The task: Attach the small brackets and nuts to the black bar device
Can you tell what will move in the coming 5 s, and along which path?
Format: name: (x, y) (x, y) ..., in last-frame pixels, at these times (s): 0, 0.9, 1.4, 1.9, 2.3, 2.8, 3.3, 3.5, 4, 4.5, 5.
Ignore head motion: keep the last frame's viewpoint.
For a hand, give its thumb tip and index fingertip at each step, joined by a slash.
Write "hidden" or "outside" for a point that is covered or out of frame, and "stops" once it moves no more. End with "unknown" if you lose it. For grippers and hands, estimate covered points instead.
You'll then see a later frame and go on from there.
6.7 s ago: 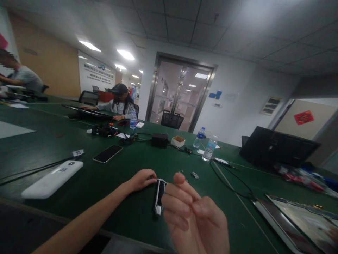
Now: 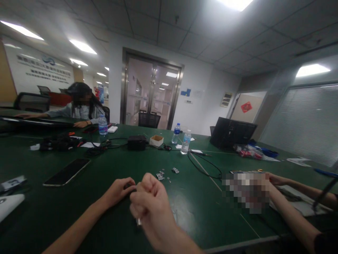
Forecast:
right hand: (129, 196)/(141, 194) (148, 189)/(147, 188) stops

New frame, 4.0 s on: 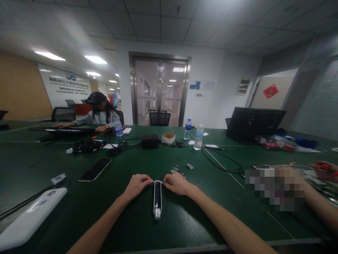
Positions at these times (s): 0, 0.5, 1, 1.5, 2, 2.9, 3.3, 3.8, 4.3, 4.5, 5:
right hand: (165, 185)/(164, 184) (165, 184)/(164, 184) (164, 185)/(163, 182) (164, 185)/(164, 182) (163, 185)/(162, 182) (163, 185)/(162, 182) (165, 186)/(165, 182) (162, 185)/(163, 182) (169, 177)/(169, 173) (184, 169)/(183, 169) (184, 175)/(183, 173)

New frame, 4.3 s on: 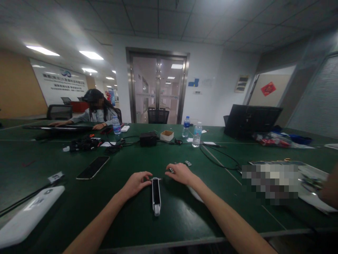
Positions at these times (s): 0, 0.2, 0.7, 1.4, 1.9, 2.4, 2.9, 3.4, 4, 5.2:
right hand: (167, 174)/(167, 170) (182, 166)/(181, 165) (182, 171)/(181, 170) (178, 168)/(179, 170) (177, 168)/(177, 169) (184, 174)/(183, 172) (183, 176)/(182, 174) (182, 176)/(182, 177) (182, 171)/(180, 171) (178, 170)/(175, 168)

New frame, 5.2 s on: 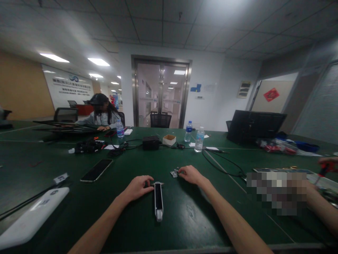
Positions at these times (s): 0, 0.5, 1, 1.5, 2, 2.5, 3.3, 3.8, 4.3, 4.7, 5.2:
left hand: (153, 188)/(154, 181) (154, 188)/(154, 181) (154, 188)/(154, 181) (153, 183)/(153, 177) (158, 182)/(161, 177) (157, 181)/(160, 177) (157, 181)/(160, 176) (157, 181)/(159, 177) (157, 182)/(161, 178) (156, 181)/(160, 177) (149, 184)/(152, 182)
right hand: (180, 174)/(178, 173) (181, 176)/(178, 176) (179, 176)/(178, 177) (178, 172)/(178, 174) (157, 178)/(157, 181) (159, 178)/(159, 182) (159, 178)/(160, 181) (159, 179)/(157, 180) (158, 181)/(158, 182) (158, 180)/(158, 182) (169, 180)/(168, 181)

